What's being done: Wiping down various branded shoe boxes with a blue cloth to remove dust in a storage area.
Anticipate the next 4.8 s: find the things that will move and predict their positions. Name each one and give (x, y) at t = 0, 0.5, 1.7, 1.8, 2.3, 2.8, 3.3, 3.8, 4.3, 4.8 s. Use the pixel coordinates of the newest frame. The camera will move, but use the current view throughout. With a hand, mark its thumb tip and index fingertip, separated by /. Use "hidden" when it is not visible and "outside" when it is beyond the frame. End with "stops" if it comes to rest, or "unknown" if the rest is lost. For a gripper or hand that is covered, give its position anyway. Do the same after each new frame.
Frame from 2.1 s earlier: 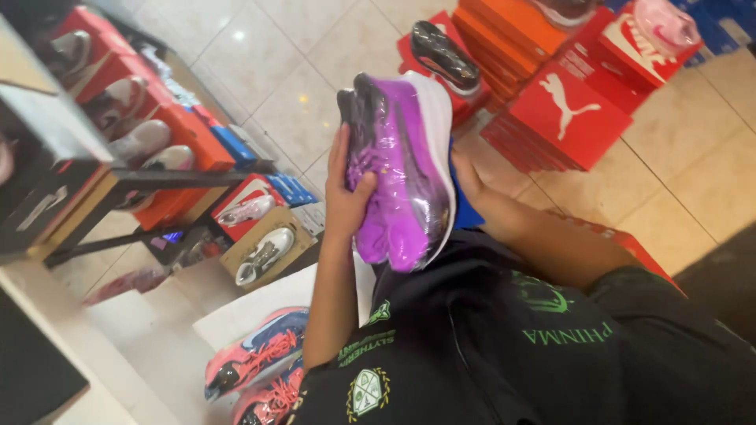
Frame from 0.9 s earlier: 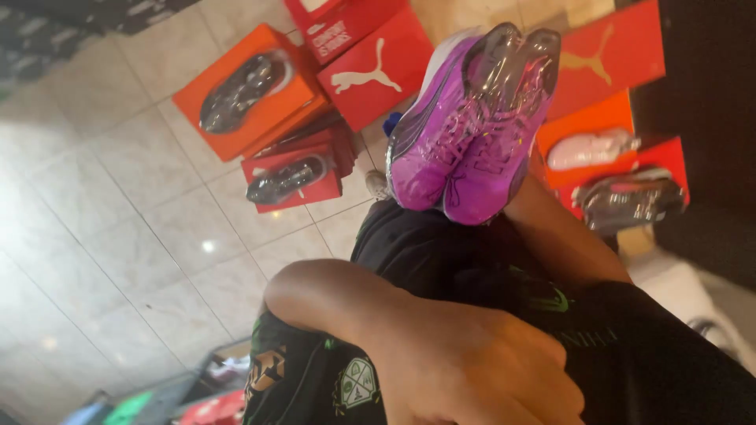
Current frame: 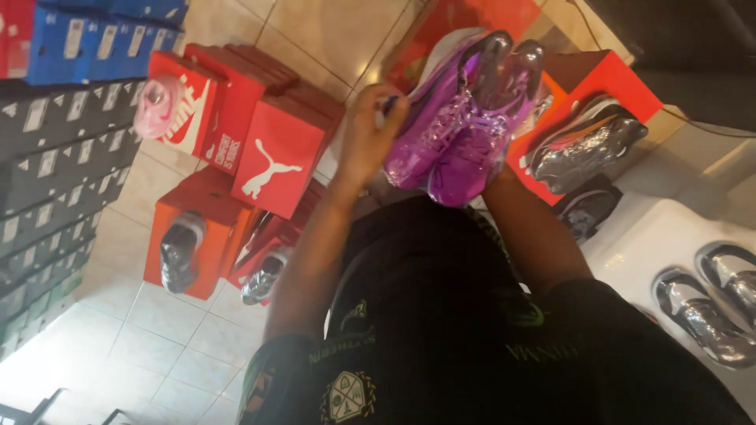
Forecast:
pair of purple sneakers in plastic wrap: (463, 118) (488, 79) (482, 22) stops
blue cloth: (436, 158) (511, 143) (494, 101) (464, 108) (318, 202) (284, 187) (303, 167) (228, 197) (223, 194) (254, 69)
black sneaker in plastic wrap: (182, 251) (182, 251) (182, 251) (182, 251) (182, 251) (182, 251) (182, 251) (182, 251) (185, 223) (215, 100)
left hand: (406, 108)/(398, 101) (430, 65)/(428, 67) (393, 84)/(397, 89) (378, 123)/(383, 128) (335, 279)/(333, 274) (320, 278)/(321, 271) (269, 238)/(270, 235) (179, 286)/(174, 288) (176, 262)/(171, 261) (213, 144)/(205, 148)
right hand: (508, 112)/(500, 103) (546, 87)/(540, 81) (517, 65)/(510, 70) (483, 68)/(475, 73) (302, 184)/(301, 186) (290, 182)/(287, 182) (293, 161)/(291, 159) (211, 208)/(209, 203) (213, 197)/(193, 175) (243, 68)/(223, 51)

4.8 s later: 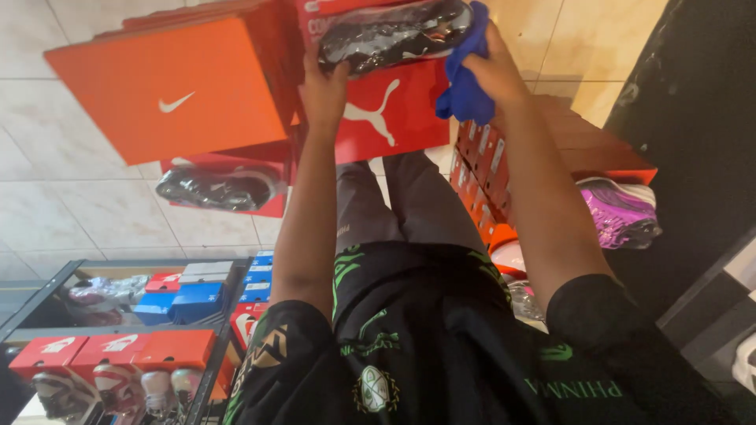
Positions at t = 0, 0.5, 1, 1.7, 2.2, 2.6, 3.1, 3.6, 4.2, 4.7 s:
blue cloth: (467, 73) (472, 61) (488, 72) (391, 192) (282, 226) (273, 230) (279, 220) (290, 201) (294, 172) (299, 180)
black Puma sneaker in plastic wrap: (219, 188) (219, 188) (219, 188) (219, 188) (212, 207) (212, 208) (215, 207) (177, 194) (191, 172) (149, 174)
left hand: (341, 67)/(317, 46) (338, 48)/(320, 14) (352, 87)/(341, 62) (272, 208)/(269, 200) (154, 218)/(132, 217) (152, 215)/(138, 207) (163, 212)/(150, 207) (92, 222)/(65, 210) (106, 191)/(111, 186) (101, 207)/(78, 199)
right hand: (460, 59)/(463, 18) (463, 41)/(463, 7) (489, 60)/(496, 44) (382, 184)/(377, 171) (268, 230)/(272, 194) (255, 227)/(264, 198) (268, 220)/(271, 194) (279, 195)/(281, 163) (293, 160)/(299, 126) (299, 178)/(319, 151)

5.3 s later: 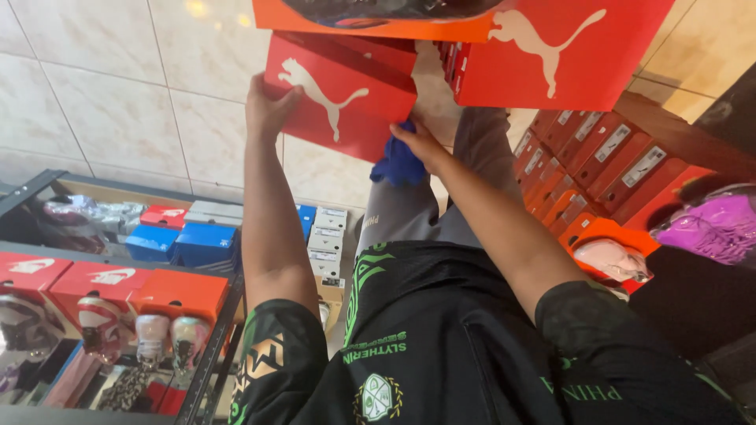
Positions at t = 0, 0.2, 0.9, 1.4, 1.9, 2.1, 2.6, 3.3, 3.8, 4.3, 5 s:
blue cloth: (399, 158) (410, 179) (606, 183) (687, 132) (612, 72) (574, 77) (586, 93) (555, 64) (630, 55) (568, 46) (591, 43)
red Puma shoe box: (335, 99) (347, 126) (510, 130) (505, 92) (517, 94) (514, 95) (504, 93) (509, 88) (494, 82) (502, 88) (506, 84)
left hand: (300, 95)/(274, 79) (314, 124)/(284, 110) (480, 132)/(448, 100) (507, 83)/(470, 62) (495, 83)/(482, 61) (484, 85)/(469, 70) (482, 86)/(465, 47) (484, 66)/(467, 32) (485, 59)/(459, 29) (492, 60)/(461, 31) (490, 60)/(457, 35)
right hand: (392, 126)/(393, 120) (397, 151)/(408, 136) (598, 147)/(608, 128) (686, 111)/(721, 73) (604, 120)/(611, 95) (534, 96)/(599, 46) (554, 101)/(572, 64) (521, 99)/(539, 45) (597, 67)/(632, 19) (558, 39)/outside (575, 38)/(560, 0)

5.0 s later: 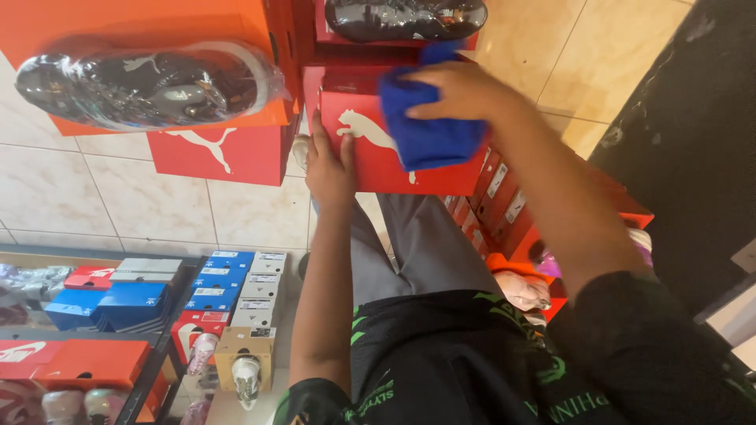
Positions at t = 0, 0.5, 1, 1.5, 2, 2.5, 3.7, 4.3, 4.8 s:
blue cloth: (430, 113) (370, 100) (443, 118) (458, 144) (452, 165) (453, 177) (388, 161) (450, 169) (369, 238)
red Puma shoe box: (399, 132) (407, 135) (403, 133) (401, 135) (399, 133) (400, 137) (422, 142) (411, 142) (414, 147)
left hand: (347, 134)/(315, 113) (344, 141)/(314, 115) (351, 128)/(318, 105) (353, 127)/(319, 104) (352, 128)/(320, 106) (349, 131)/(319, 106) (371, 148)/(346, 127) (369, 148)/(340, 123) (362, 152)/(329, 122)
right hand: (411, 114)/(399, 77) (356, 115)/(354, 82) (418, 157)/(409, 112) (464, 134)/(495, 108) (462, 149)/(474, 132) (472, 170)/(479, 157) (396, 177)/(388, 166) (451, 177)/(439, 164) (371, 233)/(384, 206)

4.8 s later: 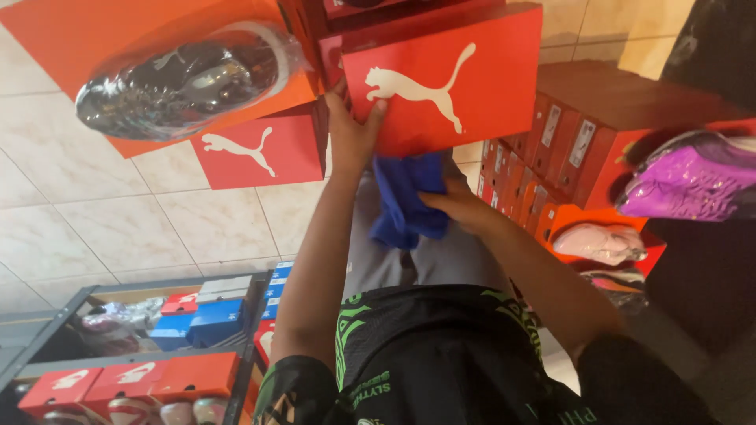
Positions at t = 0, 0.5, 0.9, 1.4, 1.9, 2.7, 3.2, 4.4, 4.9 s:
blue cloth: (410, 198) (401, 158) (382, 99) (410, 115) (377, 148) outside outside outside outside
red Puma shoe box: (439, 85) (465, 79) (468, 68) (466, 67) (468, 68) (503, 9) (483, 7) outside outside
left hand: (382, 98)/(342, 76) (413, 189)/(403, 171) (402, 109)/(377, 98) (443, 152)/(414, 113) (400, 151)/(378, 145) (479, 13)/outside outside outside outside
right hand: (410, 191)/(420, 163) (446, 159)/(412, 133) (452, 107)/(489, 27) (450, 101)/(488, 24) (525, 53)/outside outside outside outside outside

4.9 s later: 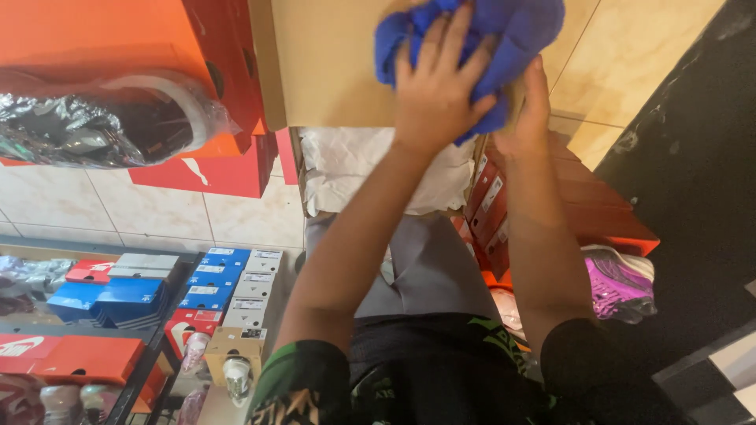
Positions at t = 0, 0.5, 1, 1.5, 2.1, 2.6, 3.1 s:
blue cloth: (472, 53) (489, 68) (446, 68) (335, 62) (331, 79) (473, 120) (260, 297)
red Puma shoe box: (390, 136) (393, 138) (395, 139) (393, 142) (396, 151) (391, 152) (396, 191)
left hand: (490, 92)/(484, 34) (505, 106)/(501, 62) (470, 98)/(455, 55) (383, 64)/(346, 36) (381, 91)/(346, 48) (456, 166)/(479, 135) (293, 294)/(270, 289)
right hand: (538, 57)/(505, 21) (539, 59)/(504, 30) (504, 136)/(546, 62) (521, 93)/(520, 64) (546, 86)/(512, 53) (544, 100)/(486, 58) (495, 168)/(478, 136)

